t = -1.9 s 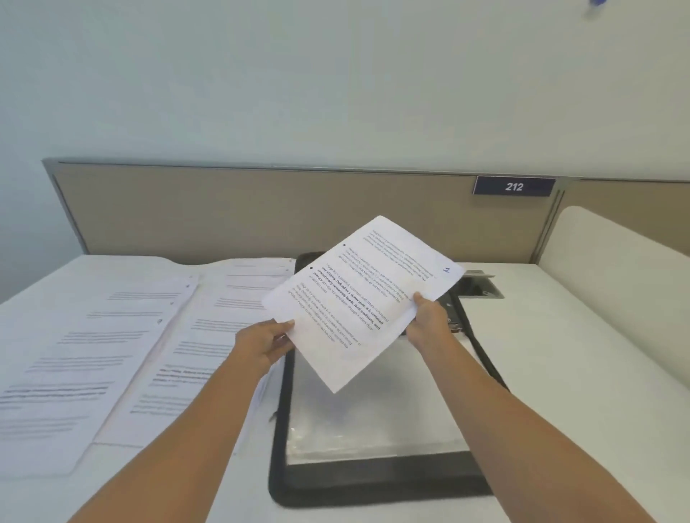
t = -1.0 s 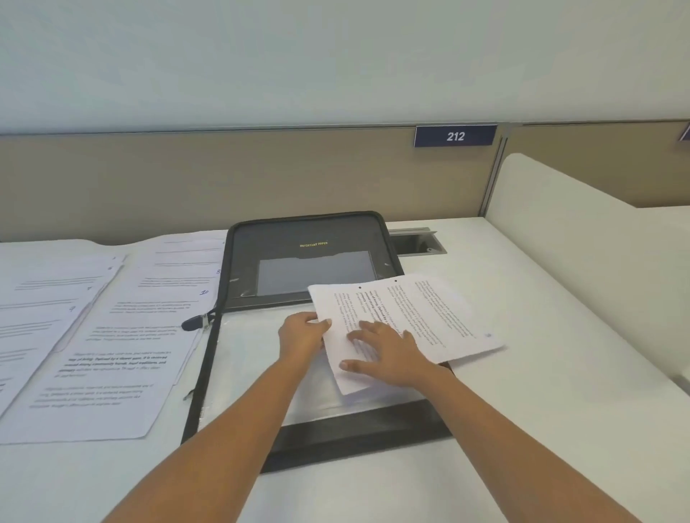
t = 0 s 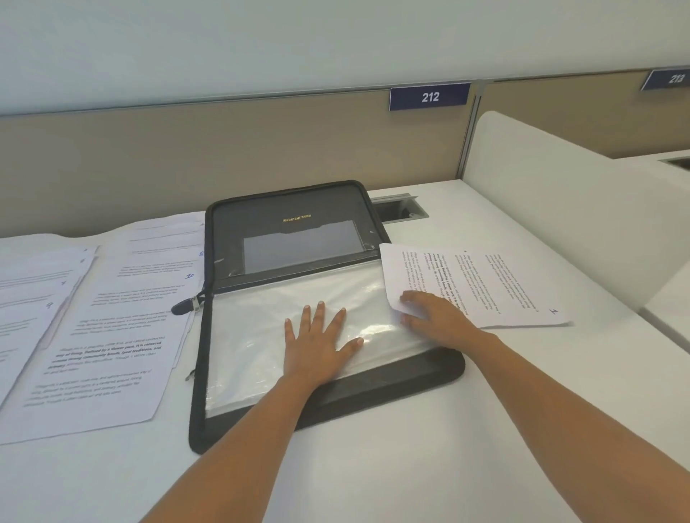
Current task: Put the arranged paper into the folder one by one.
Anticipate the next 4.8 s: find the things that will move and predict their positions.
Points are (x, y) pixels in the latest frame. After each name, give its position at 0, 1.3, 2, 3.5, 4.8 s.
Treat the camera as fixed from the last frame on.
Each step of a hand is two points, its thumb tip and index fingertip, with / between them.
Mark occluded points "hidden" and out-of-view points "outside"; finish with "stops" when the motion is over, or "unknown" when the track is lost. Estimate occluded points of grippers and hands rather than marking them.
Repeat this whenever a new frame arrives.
printed sheet numbered 1: (469, 287) (479, 269) (484, 270) (483, 270) (473, 276)
left hand: (358, 338)/(343, 306) (389, 308)/(387, 311) (394, 305)/(392, 301) (413, 313)/(415, 309) (419, 324)/(419, 319)
right hand: (399, 315)/(400, 295) (436, 299)/(427, 280) (440, 285)/(426, 269) (433, 281)/(419, 263) (416, 315)/(407, 315)

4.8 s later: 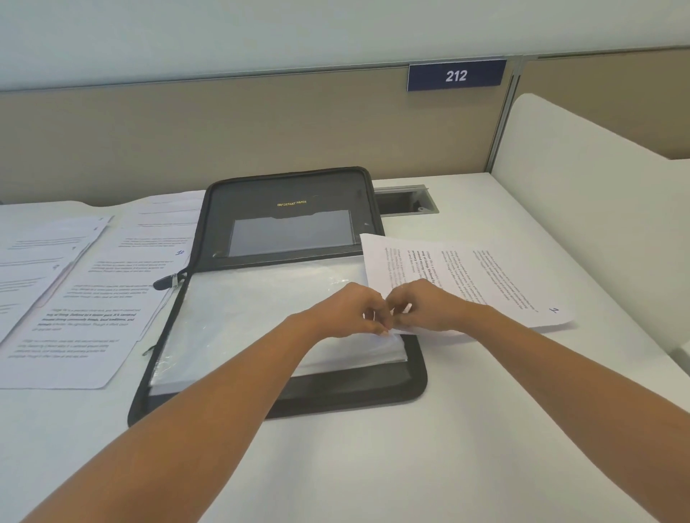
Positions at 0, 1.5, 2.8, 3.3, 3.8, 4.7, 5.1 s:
printed sheet numbered 1: (458, 284) (451, 294) (466, 308) (448, 298) (441, 290) (447, 294) (449, 297)
left hand: (386, 330)/(388, 325) (358, 305)/(351, 275) (366, 272)/(353, 288) (371, 268)/(373, 290) (361, 308)/(353, 282) (360, 329)/(358, 287) (376, 352)/(368, 323)
right hand: (387, 320)/(379, 318) (371, 311)/(346, 290) (354, 313)/(355, 281) (367, 290)/(358, 281) (359, 327)/(342, 290) (348, 329)/(346, 278) (349, 323)/(348, 280)

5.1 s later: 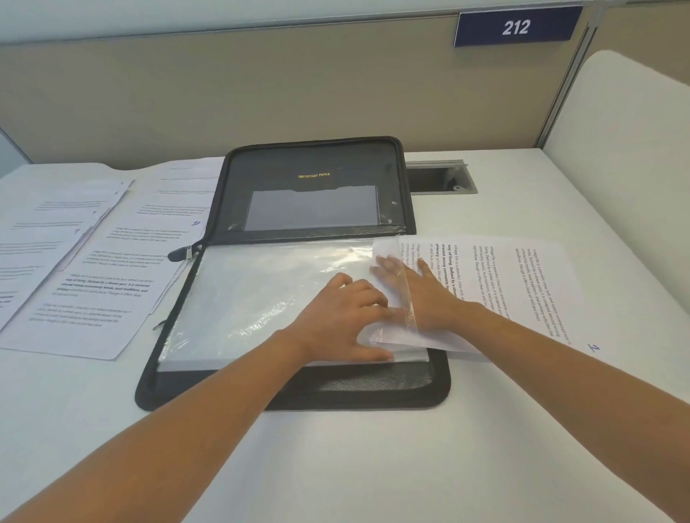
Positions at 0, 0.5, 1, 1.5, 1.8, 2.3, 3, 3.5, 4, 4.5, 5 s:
printed sheet numbered 1: (483, 293) (473, 290) (471, 290) (461, 293) (455, 295) (444, 297) (411, 298) (391, 299) (371, 296) (334, 296) (306, 299)
left hand: (395, 350)/(389, 316) (380, 308)/(388, 285) (374, 281)/(385, 278) (385, 332)/(386, 281) (392, 334)/(392, 284) (395, 328)/(387, 278) (397, 322)/(388, 275) stops
right hand: (367, 312)/(370, 264) (377, 292)/(374, 268) (391, 280)/(382, 262) (387, 284)/(380, 262) (409, 276)/(405, 250) (435, 272)/(444, 248) (417, 269)/(420, 252) (422, 270)/(426, 254) (461, 267)/(465, 258) (438, 263)/(435, 254) (409, 263)/(406, 262)

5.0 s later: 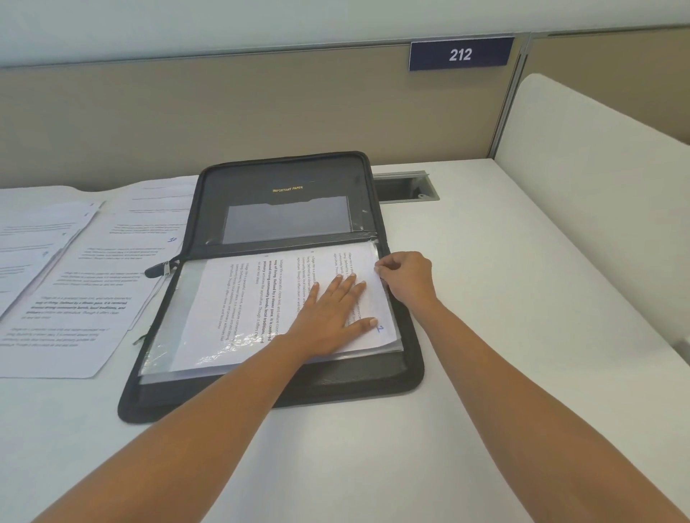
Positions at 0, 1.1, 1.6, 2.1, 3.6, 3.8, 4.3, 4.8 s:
printed sheet numbered 1: (286, 304) (265, 307) (262, 304) (268, 297) (272, 195) (279, 205) stops
clear plastic sleeve: (278, 308) (280, 307) (278, 305) (278, 296) (281, 196) (290, 205) stops
left hand: (373, 317)/(362, 278) (325, 300)/(324, 283) (317, 319)/(315, 303) (281, 332)/(286, 310) (256, 255)/(247, 224) (256, 268)/(245, 244) (253, 283)/(241, 260) (151, 303)/(138, 283)
right hand: (380, 264)/(377, 264) (355, 292)/(366, 287) (359, 290)/(371, 288) (358, 268)/(366, 277) (305, 238)/(309, 219) (305, 240)/(308, 219) (300, 252)/(308, 234) (204, 281)/(215, 263)

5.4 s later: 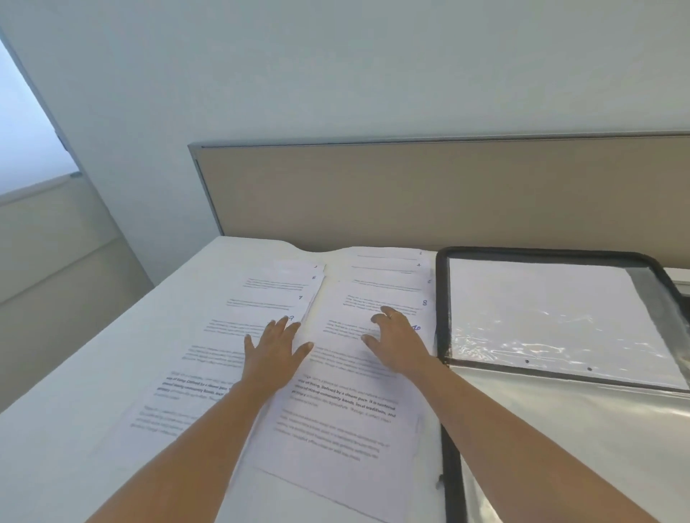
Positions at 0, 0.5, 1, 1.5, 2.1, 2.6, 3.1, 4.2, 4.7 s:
printed sheet numbered 2: (386, 256) (386, 256) (386, 256) (372, 259) (369, 256) (389, 247) (410, 254) (505, 225) (584, 279)
left hand: (309, 339)/(296, 318) (296, 298)/(290, 284) (350, 282)/(345, 269) (354, 289)/(348, 273) (352, 289)/(346, 274) (349, 290)/(343, 273) (349, 290)/(343, 274) (391, 307)/(382, 291) (499, 370)/(479, 345)
right hand: (364, 331)/(373, 312) (364, 284)/(381, 273) (383, 271)/(401, 262) (397, 258)/(410, 258) (403, 249)/(409, 252) (420, 215)/(415, 217) (437, 212)/(441, 214) (572, 218)/(574, 215) outside

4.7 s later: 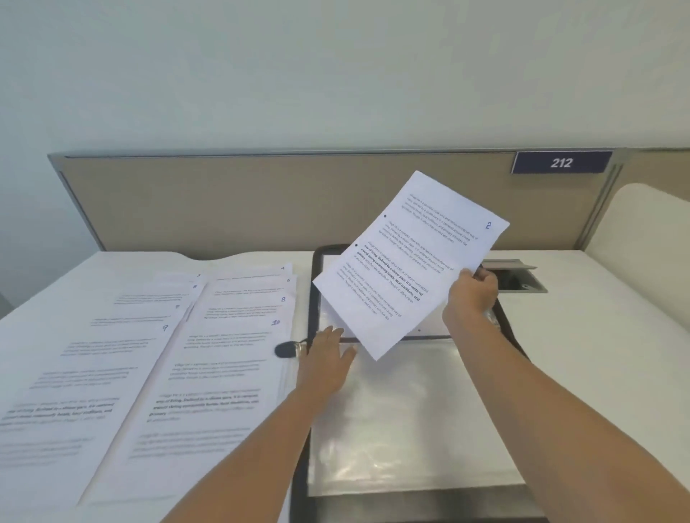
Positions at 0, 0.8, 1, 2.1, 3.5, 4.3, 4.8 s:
printed sheet numbered 2: (410, 262) (482, 368) (496, 372) (607, 364) (628, 363) (629, 363) (633, 370)
left hand: (352, 342)/(341, 326) (420, 401)/(392, 371) (420, 407)/(391, 375) (527, 430)/(491, 390) (530, 406)/(514, 383) (495, 394)/(507, 353) (536, 406)/(530, 401)
right hand: (469, 272)/(471, 266) (551, 348)/(559, 333) (477, 392)/(468, 372) (543, 408)/(534, 377) (585, 383)/(573, 368) (591, 382)/(582, 364) (568, 392)/(553, 379)

